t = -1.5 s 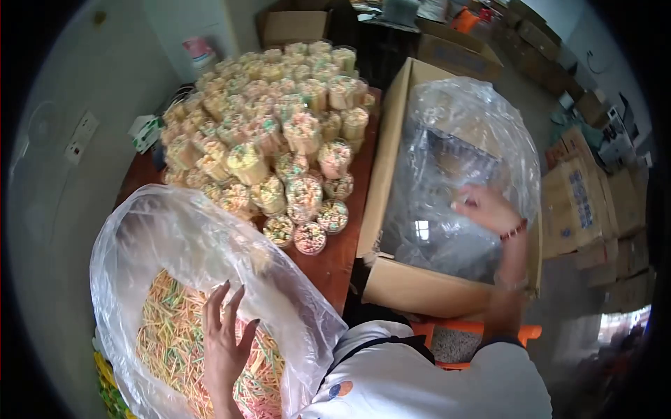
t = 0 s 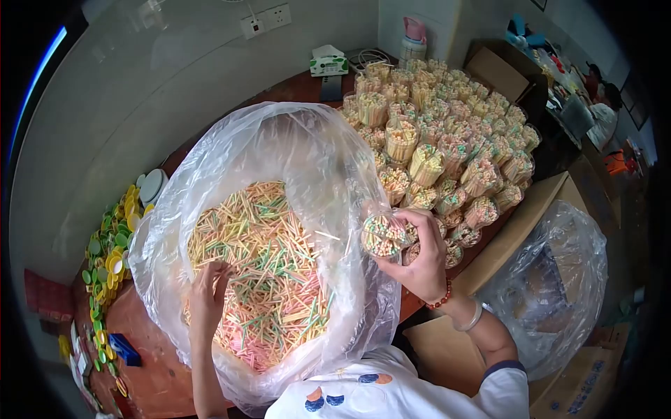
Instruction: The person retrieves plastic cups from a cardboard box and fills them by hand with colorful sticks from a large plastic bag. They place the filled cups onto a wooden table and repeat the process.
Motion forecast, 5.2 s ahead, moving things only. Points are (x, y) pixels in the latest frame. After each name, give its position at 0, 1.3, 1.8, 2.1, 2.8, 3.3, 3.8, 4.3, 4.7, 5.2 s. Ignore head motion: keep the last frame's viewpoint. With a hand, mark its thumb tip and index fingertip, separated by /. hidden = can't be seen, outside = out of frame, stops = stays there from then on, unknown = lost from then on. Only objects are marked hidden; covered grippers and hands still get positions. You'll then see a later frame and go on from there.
clear cup of multicolored sticks: (384, 235) (328, 270) (427, 249) (444, 223) (437, 222) stops
clear plastic box liner: (545, 285) (545, 285) (545, 285) (545, 285) (535, 297) (544, 290) (531, 294) (525, 298) (516, 302) (516, 302)
left hand: (225, 273)/(224, 268) (300, 280)/(301, 257) (323, 292)/(336, 260) (375, 291)/(400, 273) (539, 283)/(541, 279) (539, 233)/(544, 221) (551, 236)/(551, 219) (537, 249)/(535, 233) (538, 259)/(534, 244) (527, 264)/(523, 254)
right hand: (380, 255)/(399, 216) (319, 286)/(323, 242) (420, 267)/(440, 233) (457, 239)/(483, 215) (551, 289)/(560, 278) (586, 260)/(583, 257) (556, 256)/(563, 253) (545, 259)/(549, 256) (525, 273)/(531, 267) (520, 284)/(526, 278)

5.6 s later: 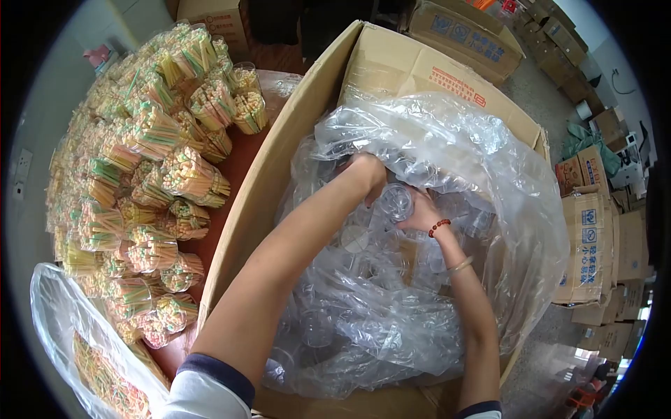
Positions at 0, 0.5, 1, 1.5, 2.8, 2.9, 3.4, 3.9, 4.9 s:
bunch of empty clear cups: (393, 201) (387, 215) (405, 232) (85, 341) (99, 373) stops
bunch of empty clear cups: hidden hidden hidden hidden hidden hidden hidden (360, 254) (370, 243)
left hand: (364, 209)/(375, 186) (361, 214)/(377, 190) (364, 238)/(382, 200) (86, 364)/(61, 319) (209, 245)/(208, 229) (195, 261)/(185, 233) (345, 244)/(358, 206) (318, 260)/(369, 230) (357, 242)/(374, 216)
right hand: (397, 228)/(401, 189) (395, 238)/(398, 199) (414, 276)/(415, 223) (120, 415)/(67, 329) (363, 294)/(372, 258) (372, 280)/(377, 249) (378, 279)/(377, 235) (378, 271)/(375, 239) (382, 253)/(384, 220)

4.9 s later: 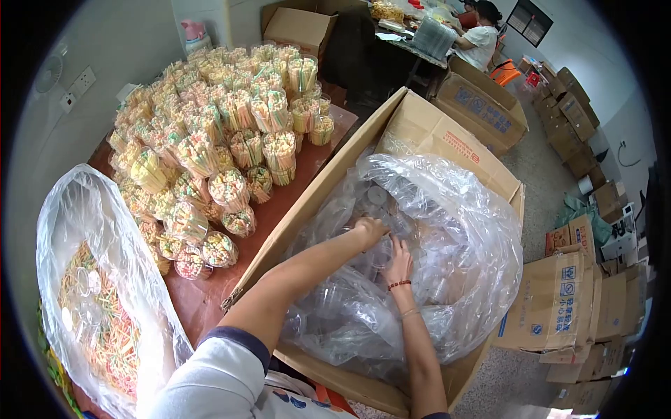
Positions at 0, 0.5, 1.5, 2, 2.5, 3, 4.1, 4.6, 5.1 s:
clear cup for mostly pink sticks: hidden hidden hidden (60, 320) (161, 327) (134, 332) (118, 348) (112, 343) (116, 342)
bunch of empty clear cups: (377, 251) (420, 207) (63, 245) (69, 265) stops
handful of colorful sticks: hidden hidden hidden hidden hidden (119, 371) (76, 355) hidden hidden
left hand: (368, 247)/(384, 231) (382, 229)/(395, 196) (49, 289)/(36, 258) (40, 319)/(50, 309) (125, 385)/(112, 355) (122, 375)/(105, 357) (70, 360)/(78, 335) (62, 347)/(71, 325) (103, 357)/(83, 332)
right hand: (386, 258)/(393, 232) (429, 212)/(427, 183) (54, 241)/(50, 230) (63, 339)/(48, 304) (137, 348)/(140, 316) (116, 356)/(115, 321) (110, 370)/(96, 341) (106, 366)/(88, 340) (106, 353)/(92, 330)

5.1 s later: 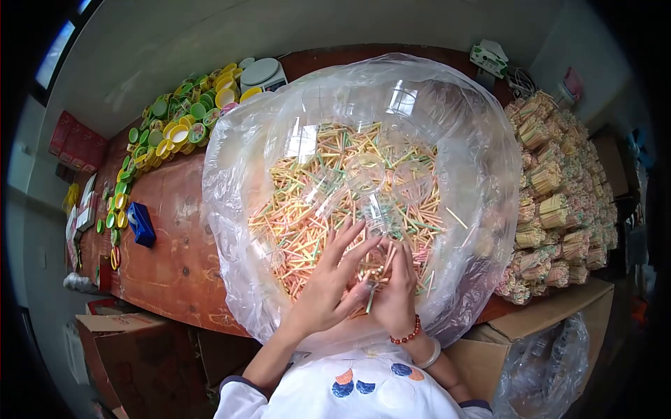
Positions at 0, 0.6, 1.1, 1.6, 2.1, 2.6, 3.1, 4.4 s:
clear cup for mostly pink sticks: (377, 267) (369, 271) (373, 273) (539, 180) (603, 178) stops
clear cup for pastel sticks: hidden hidden hidden hidden (333, 187) (362, 201) (439, 255) (375, 246)
left hand: (370, 283)/(373, 237) (364, 289)/(369, 252) (375, 272)/(380, 248) (319, 226)/(323, 202) (340, 224)/(354, 198) (367, 242)/(363, 185) (349, 254)/(379, 222) (362, 237)/(357, 215)
right hand: (360, 271)/(377, 240) (354, 280)/(381, 242) (358, 286)/(383, 251) (531, 184)/(558, 163) (603, 167)/(617, 171) (376, 247)/(389, 171) (411, 265)/(447, 234) (357, 258)/(377, 217)

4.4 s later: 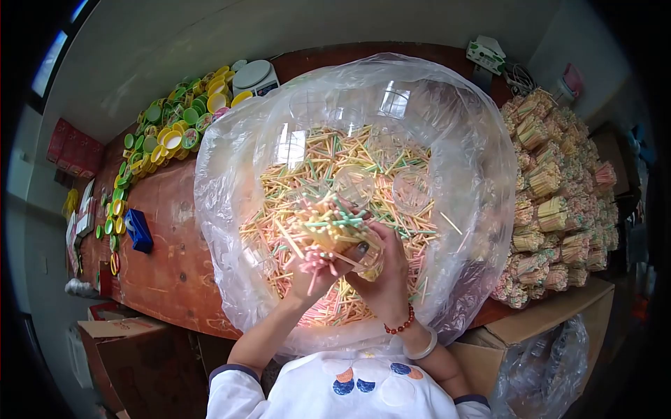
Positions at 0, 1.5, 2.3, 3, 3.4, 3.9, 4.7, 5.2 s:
clear cup for pastel sticks: (365, 255) (366, 255) (397, 256) (373, 264) (371, 268) (376, 260) (384, 273) (389, 272)
handful of colorful sticks: (327, 228) (361, 247) hidden hidden hidden hidden hidden hidden
handful of colorful sticks: hidden hidden hidden (302, 244) (357, 253) (369, 252) hidden hidden
left hand: (351, 246)/(347, 223) (350, 253)/(352, 201) (329, 251)/(349, 230) (354, 255)/(351, 223) (362, 259)/(361, 220) (362, 280)/(347, 210) (345, 261)/(354, 228) (359, 276)/(376, 259)
right hand: (347, 267)/(367, 225) (341, 262)/(363, 229) (382, 276)/(397, 225) (350, 280)/(374, 240) (344, 276)/(374, 233) (358, 272)/(378, 229) (360, 280)/(410, 231) (364, 276)/(420, 228)

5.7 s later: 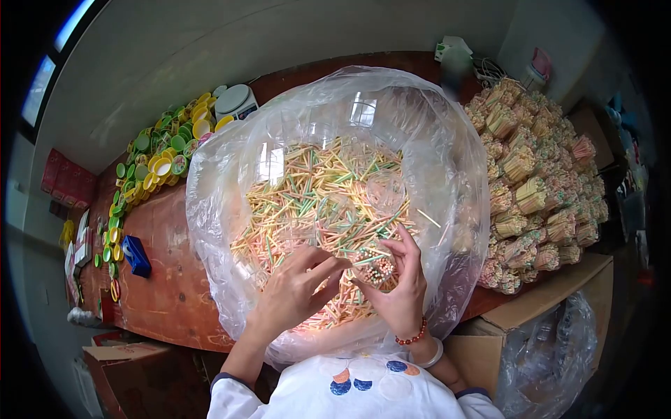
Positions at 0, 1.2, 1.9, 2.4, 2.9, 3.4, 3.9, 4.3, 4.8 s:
clear cup for mostly pink sticks: (582, 150) (582, 150) (582, 150) (582, 150) (582, 150) (582, 150) (582, 150) (582, 150) (594, 145)
clear cup for pastel sticks: (373, 268) (381, 271) (379, 282) (413, 286) (432, 286) (442, 297) (612, 187) (600, 173) (603, 173)
left hand: (339, 280)/(349, 264) (355, 275)/(362, 263) (364, 264)/(367, 254) (369, 267)/(378, 260) (387, 264)/(391, 261) (436, 309)/(451, 249) (371, 251)/(369, 199) (368, 233)/(372, 201) (359, 229)/(369, 214)
right hand: (355, 278)/(398, 227) (363, 284)/(404, 229) (354, 295)/(399, 236) (364, 298)/(415, 236) (395, 298)/(454, 238) (396, 308)/(455, 239) (609, 180)/(625, 177) (600, 157)/(616, 156) (587, 141)/(598, 144)

